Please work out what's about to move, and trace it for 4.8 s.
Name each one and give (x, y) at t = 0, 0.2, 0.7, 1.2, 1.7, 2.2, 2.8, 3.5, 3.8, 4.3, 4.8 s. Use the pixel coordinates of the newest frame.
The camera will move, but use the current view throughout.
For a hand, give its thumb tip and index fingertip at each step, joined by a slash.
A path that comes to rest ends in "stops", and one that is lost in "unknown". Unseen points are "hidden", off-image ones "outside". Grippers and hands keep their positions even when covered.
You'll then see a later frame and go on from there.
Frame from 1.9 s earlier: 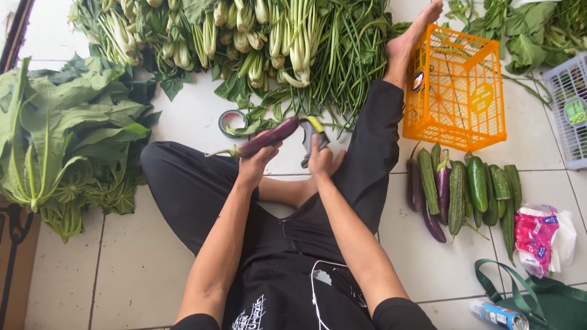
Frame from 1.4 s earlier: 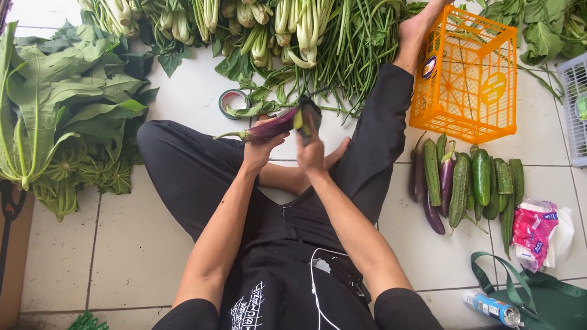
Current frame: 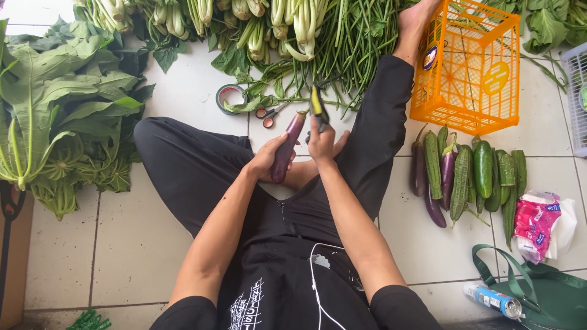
long purple eggplant: (287, 147) (287, 153) (273, 153) (284, 152) (280, 161) (271, 139) (272, 143) (278, 147) (270, 139) (274, 150) (286, 148)
gray and yellow cloth: (317, 110) (306, 109) (283, 125) (309, 117) (304, 126) (326, 120) (292, 136) (295, 125) (295, 132) (287, 121) (323, 118)
left hand: (284, 132)/(294, 144) (286, 135)/(294, 147) (267, 126)/(283, 138) (281, 137)/(294, 149) (283, 141)/(289, 152) (273, 130)/(279, 125) (278, 132)/(280, 128) (273, 131)/(282, 135) (263, 126)/(266, 121) (270, 130)/(274, 124) (284, 136)/(285, 134)
right hand: (313, 116)/(308, 121) (301, 123)/(303, 107) (294, 133)/(302, 142) (305, 126)/(306, 113) (287, 136)/(289, 126) (337, 113)/(334, 125) (294, 130)/(292, 148) (290, 132)/(291, 145) (303, 120)/(301, 136) (288, 133)/(291, 147) (331, 113)/(335, 124)

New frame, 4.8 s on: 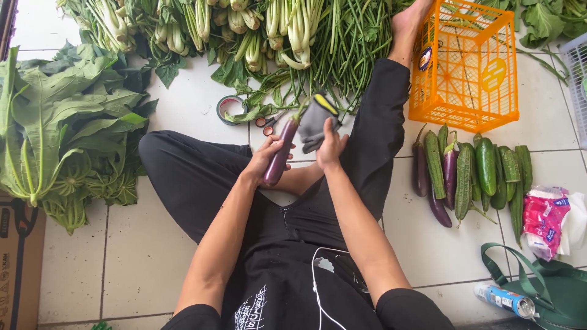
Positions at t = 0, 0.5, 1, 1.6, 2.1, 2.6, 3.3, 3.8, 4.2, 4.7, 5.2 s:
long purple eggplant: (283, 152) (284, 156) (285, 154) (282, 156) (275, 149) (275, 149) (267, 140) stops
gray and yellow cloth: (317, 121) (305, 125) (303, 126) (302, 125) (303, 121) (205, 206) (343, 120) (270, 140) (287, 132) (285, 133) (281, 137)
left hand: (280, 141)/(281, 139) (282, 144)/(289, 143) (280, 143)/(288, 143) (278, 142)/(286, 143) (272, 138)/(274, 137) (278, 139)/(270, 138) (277, 139)/(259, 133) (279, 153)/(274, 141) (280, 145)/(268, 138) (281, 146)/(270, 140) (283, 148)/(272, 143)
right hand: (324, 116)/(331, 127) (320, 121)/(313, 120) (311, 125)/(302, 125) (293, 130)/(292, 149) (323, 123)/(312, 121) (231, 181)/(220, 178) (340, 124)/(331, 129) (262, 155)/(259, 136) (281, 144)/(282, 130) (279, 146)/(279, 129) (276, 149)/(275, 132)

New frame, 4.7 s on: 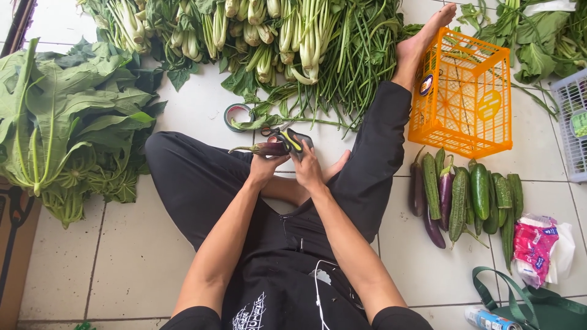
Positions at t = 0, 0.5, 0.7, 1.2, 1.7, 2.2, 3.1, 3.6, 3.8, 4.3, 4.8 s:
gray and yellow cloth: (293, 142) (289, 146) (276, 147) (298, 142) (306, 136) (293, 139) (308, 139) (289, 146) (310, 139) (281, 151) (277, 153)
left hand: (289, 155)/(277, 148) (290, 156)/(278, 151) (291, 158)/(281, 152) (293, 154)/(284, 143) (285, 149)/(279, 142) (291, 154)/(282, 148) (289, 149)/(280, 147) (290, 152)/(279, 147) (288, 149)/(279, 142) (295, 159)/(287, 147) (298, 160)/(289, 151)
right hand: (287, 155)/(288, 138) (283, 157)/(283, 141) (272, 163)/(271, 142) (289, 155)/(288, 138) (298, 145)/(304, 130) (286, 150)/(290, 135) (305, 142)/(302, 155) (282, 154)/(284, 142) (309, 141)/(306, 155) (280, 159)/(278, 142) (268, 168)/(267, 146)

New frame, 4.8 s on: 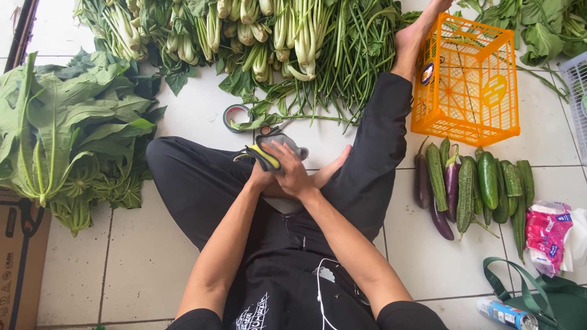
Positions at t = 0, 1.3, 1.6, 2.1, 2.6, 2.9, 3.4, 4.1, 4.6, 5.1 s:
gray and yellow cloth: (272, 152) (294, 137) (271, 151) (273, 149) (274, 148) (298, 140) (302, 139) (307, 134) (309, 144) (310, 141)
left hand: (295, 158)/(286, 149) (293, 161)/(283, 149) (290, 161)/(284, 154) (286, 161)/(280, 148) (286, 160)/(279, 150) (287, 158)/(283, 145) (284, 158)/(278, 148) (284, 157)/(276, 142) (298, 160)/(288, 139) (296, 158)/(287, 140)
right hand: (264, 167)/(262, 145) (295, 145)/(302, 148) (268, 166)/(261, 147) (270, 160)/(266, 143) (273, 157)/(274, 143) (291, 149)/(296, 138) (294, 147)/(300, 140) (315, 135)/(309, 142) (311, 135)/(312, 152) (306, 132)/(312, 141)

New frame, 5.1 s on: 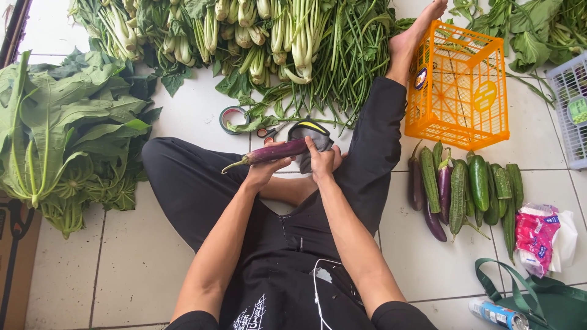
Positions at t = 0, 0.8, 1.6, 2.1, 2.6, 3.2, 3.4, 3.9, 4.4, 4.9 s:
long purple eggplant: (277, 151) (261, 158) (280, 158) (273, 152) (276, 154) (277, 145) (280, 151) (280, 153) (272, 152) (264, 156)
gray and yellow cloth: (310, 141) (278, 146) (292, 142) (287, 143) (292, 142) (308, 138) (301, 143) (303, 140) (295, 140) (283, 144)
left hand: (296, 158)/(287, 140) (297, 158)/(285, 149) (294, 157)/(288, 157) (289, 154)/(287, 157) (288, 164)/(289, 157) (293, 152)/(285, 147) (296, 158)/(283, 150) (294, 160)/(289, 140) (292, 157)/(280, 148) (295, 162)/(285, 147)
right hand: (306, 133)/(312, 141) (268, 166)/(268, 143) (289, 147)/(292, 144) (282, 149)/(286, 136) (285, 146)/(292, 140) (308, 139)/(305, 151) (308, 137)/(302, 144) (303, 138)/(306, 148) (282, 150)/(284, 137) (275, 156)/(277, 141)

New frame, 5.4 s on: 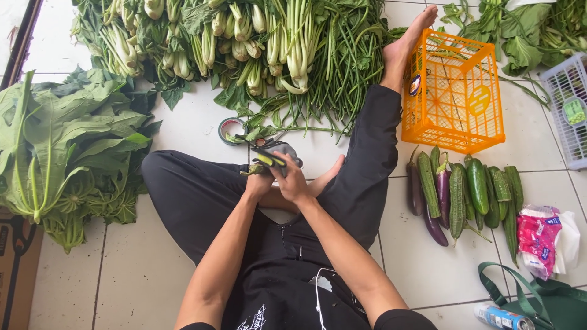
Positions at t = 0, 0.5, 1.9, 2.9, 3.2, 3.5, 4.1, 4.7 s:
gray and yellow cloth: (274, 158) (269, 153) (291, 151) (272, 155) (274, 153) (280, 150) (274, 154) (284, 152)
right hand: (270, 166)/(270, 156) (262, 175)/(262, 154) (279, 160)/(280, 145) (267, 170)/(265, 151) (265, 172)/(263, 153) (273, 163)/(273, 147) (268, 168)/(266, 150) (277, 163)/(277, 148)

